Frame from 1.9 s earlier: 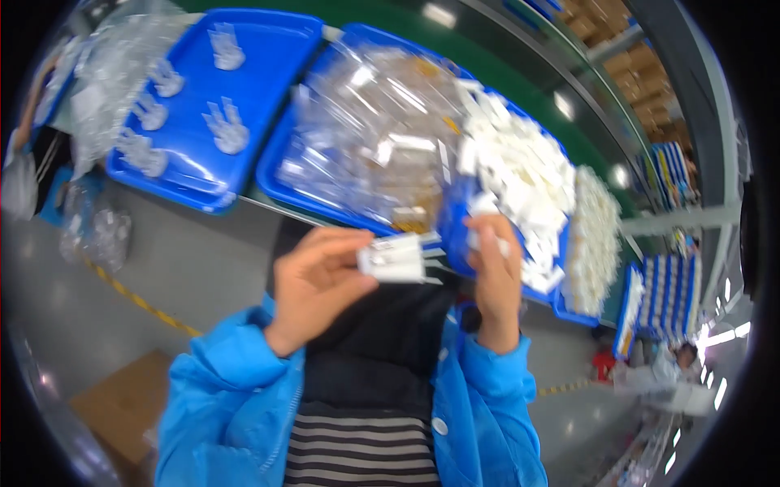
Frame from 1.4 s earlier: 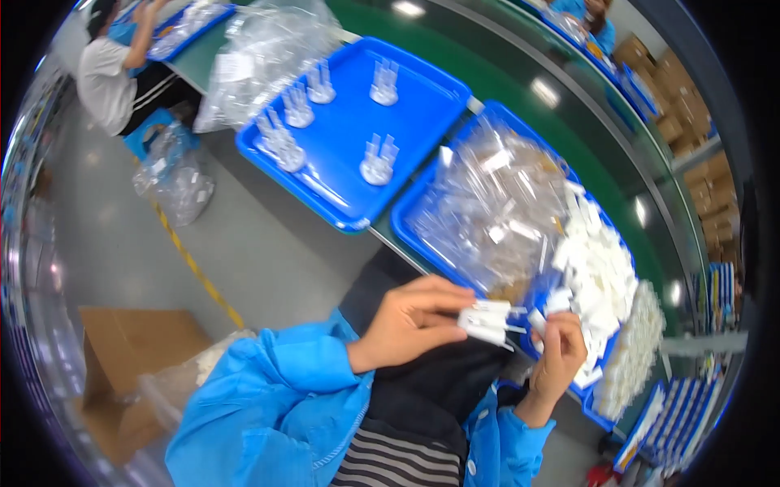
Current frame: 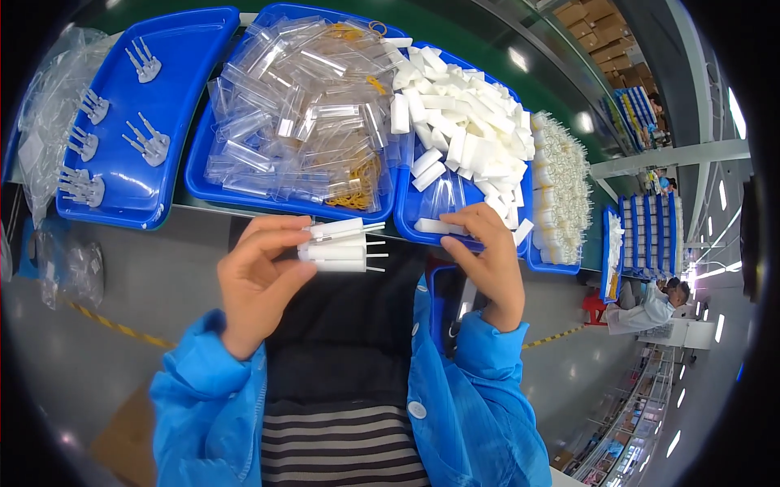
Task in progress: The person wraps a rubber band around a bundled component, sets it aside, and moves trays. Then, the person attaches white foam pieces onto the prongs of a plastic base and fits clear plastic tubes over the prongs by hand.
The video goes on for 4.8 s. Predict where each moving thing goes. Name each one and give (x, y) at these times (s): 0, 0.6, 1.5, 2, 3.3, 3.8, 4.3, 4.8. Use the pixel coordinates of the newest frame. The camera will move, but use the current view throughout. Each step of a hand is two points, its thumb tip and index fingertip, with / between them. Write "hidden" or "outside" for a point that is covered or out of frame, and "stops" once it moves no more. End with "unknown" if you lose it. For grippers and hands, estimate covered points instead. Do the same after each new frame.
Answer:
white pronged plastic base with foam pieces: (335, 246) (348, 252) (345, 251) (346, 251) (355, 272) (367, 265) (354, 266) (349, 248)
white foam piece: (439, 226) (446, 214) (379, 238) (372, 244) hidden hidden hidden hidden
left hand: (309, 269)/(307, 232) (330, 284)/(323, 240) (333, 284)/(321, 245) (333, 283)/(319, 246) (312, 267)/(339, 233) (345, 302)/(349, 248) (339, 296)/(349, 276) (348, 302)/(325, 232)
right hand: (451, 241)/(450, 223) (451, 222)/(449, 204) (392, 232)/(398, 213) (389, 245)/(398, 228) (314, 284)/(323, 247) (321, 275)/(337, 252) (318, 282)/(335, 244) (306, 272)/(312, 230)

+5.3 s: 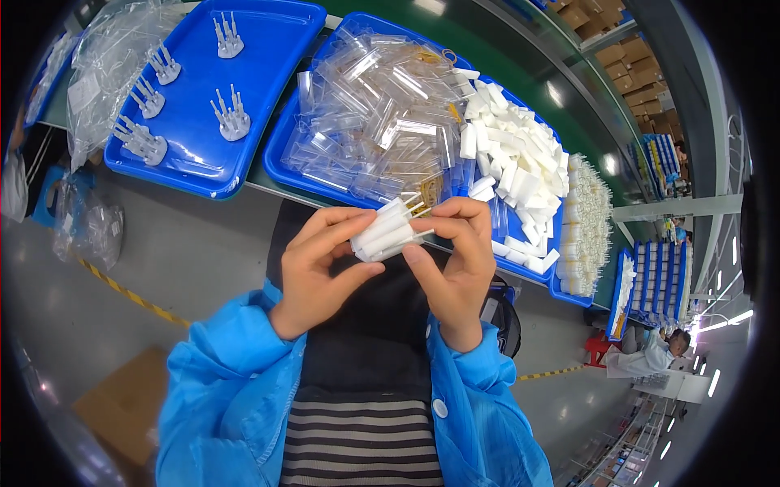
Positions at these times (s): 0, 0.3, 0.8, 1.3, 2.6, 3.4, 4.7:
white pronged plastic base with foam pieces: (384, 234) (385, 235) (372, 233) (370, 222) (387, 237) (393, 232) (375, 234)
clear plastic tube: hidden hidden (430, 156) (490, 167) (420, 269) (411, 296) (434, 252)
left hand: (379, 266)/(376, 213) (378, 267)/(376, 217) (357, 265)/(362, 215) (348, 244)/(355, 212) (385, 257)/(385, 229) (386, 254)/(384, 225) (385, 254)/(383, 231)
right hand: (406, 252)/(420, 226) (399, 259)/(410, 243) (420, 160)/(435, 148) (509, 168)/(496, 161) (434, 275)/(449, 262) (412, 305)/(433, 282) (446, 261)/(463, 239)

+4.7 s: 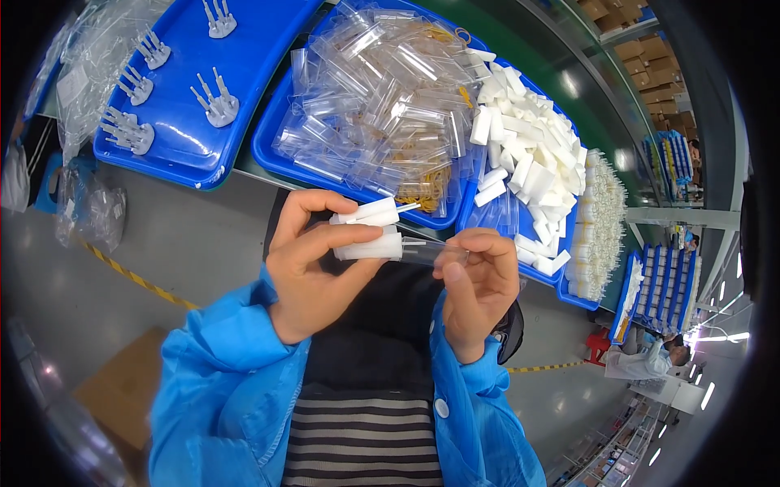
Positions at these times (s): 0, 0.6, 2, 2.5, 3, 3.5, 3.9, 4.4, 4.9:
white pronged plastic base with foam pieces: (368, 231) (371, 238) (392, 236) (366, 220) (387, 223) (387, 224) (389, 230) (380, 223) (356, 225)
clear plastic tube: (434, 253) (431, 254) (407, 226) (381, 222) (401, 225) (395, 228) (397, 235) (391, 230) hidden
left hand: (379, 253)/(377, 229) (384, 256)/(383, 237) (381, 264)/(383, 224) (356, 250)/(343, 199) (368, 248)/(370, 205) (367, 246)/(369, 211) (379, 258)/(372, 213) (372, 259)/(366, 200) (346, 246)/(343, 203)
right hand: (446, 264)/(466, 240) (441, 264)/(464, 244) (369, 262)/(431, 204) (387, 251)/(438, 197) (386, 234)/(423, 206) (358, 250)/(419, 200) (363, 252)/(429, 212) (442, 210)/(467, 185) (432, 198)/(438, 183)

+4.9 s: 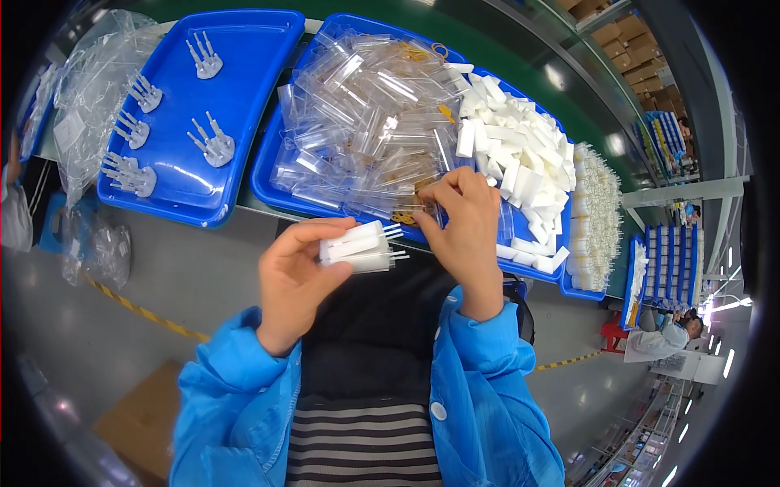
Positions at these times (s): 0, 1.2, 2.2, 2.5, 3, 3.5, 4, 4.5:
white pronged plastic base with foam pieces: (357, 248) (372, 249) (365, 251) (368, 260) (375, 268) (394, 274) stops
clear plastic tube: (427, 205) (422, 256) (405, 267) (424, 266) (441, 244) (443, 274) (467, 277) (450, 282)
left hand: (350, 269)/(343, 229) (382, 275)/(372, 245) (383, 272)/(377, 241) (380, 276)/(377, 247) (386, 282)/(383, 255) (404, 296)/(405, 273) (408, 292)/(407, 266) (410, 290)/(412, 264)
right hand: (427, 214)/(431, 199) (442, 271)/(436, 241) (422, 285)/(429, 252) (436, 285)/(439, 248) (447, 264)/(469, 242) (443, 297)/(458, 283) (480, 287)/(492, 277) (463, 290)/(483, 272)

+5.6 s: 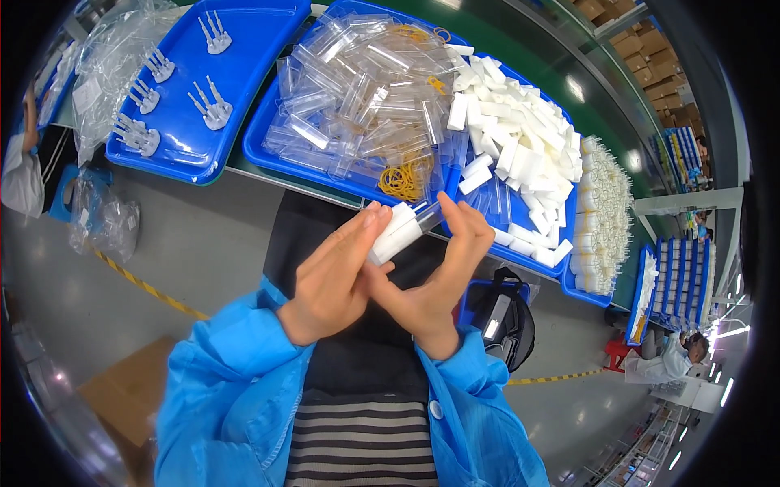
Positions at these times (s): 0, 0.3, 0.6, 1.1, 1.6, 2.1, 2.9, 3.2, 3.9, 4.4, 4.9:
white pronged plastic base with foam pieces: (394, 235) (386, 228) (314, 205) (302, 199) (341, 219) (333, 220) (329, 220) (331, 222) (357, 224) (349, 219) (255, 197)
clear plastic tube: (420, 220) (394, 231) hidden hidden hidden hidden hidden hidden hidden hidden hidden
clear plastic tube: hidden hidden hidden (379, 159) (390, 212) (391, 225) (392, 227) (392, 227) (384, 206) (356, 224) hidden
left hand: (384, 259)/(380, 211) (381, 253)/(373, 205) (316, 236)/(297, 192) (294, 226)/(277, 190) (348, 247)/(344, 209) (340, 239)/(336, 208) (338, 235)/(334, 211) (339, 238)/(336, 214) (356, 245)/(345, 201) (356, 249)/(329, 195) (242, 222)/(222, 185)
right hand: (371, 257)/(447, 194) (365, 251)/(416, 203) (388, 198)/(409, 154) (358, 176)/(373, 149) (402, 215)/(413, 184) (405, 229)/(419, 210) (405, 232)/(420, 210) (401, 235)/(417, 212) (344, 232)/(403, 175) (330, 245)/(369, 190) (317, 146)/(318, 116)

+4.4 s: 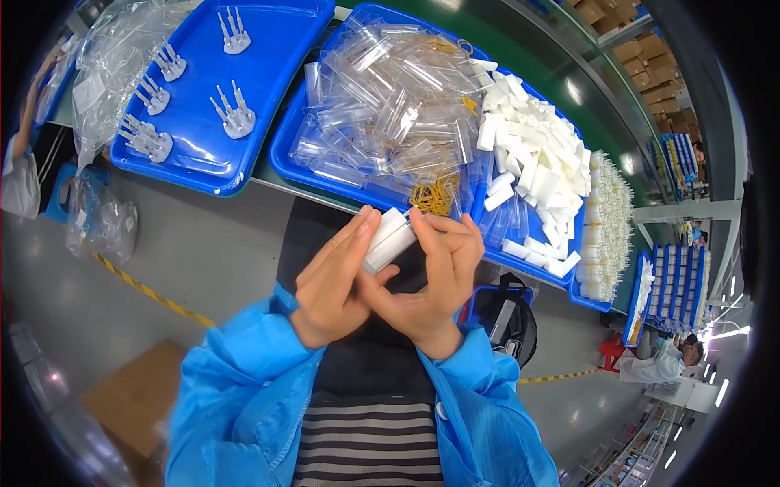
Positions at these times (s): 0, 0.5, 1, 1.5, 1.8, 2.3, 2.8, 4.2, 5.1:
white pronged plastic base with foam pieces: (388, 240) (288, 215) (330, 227) (385, 252) (387, 253) (380, 251) (373, 249) (398, 249) (355, 227)
clear plastic tube: hidden (343, 150) (415, 191) (460, 243) (445, 278) (432, 270) (436, 262) (418, 237) hidden
left hand: (388, 267)/(373, 218) (275, 242)/(249, 202) (342, 259)/(310, 225) (390, 280)/(380, 252) (392, 278)/(393, 253) (388, 272)/(380, 240) (386, 272)/(385, 244) (390, 268)/(384, 230) (355, 259)/(340, 214)
right hand: (364, 264)/(410, 213) (348, 161)/(351, 131) (412, 210)/(417, 178) (461, 256)/(465, 223) (461, 283)/(453, 255) (451, 270)/(457, 243) (450, 262)/(454, 231) (373, 269)/(438, 214) (437, 173)/(453, 153)

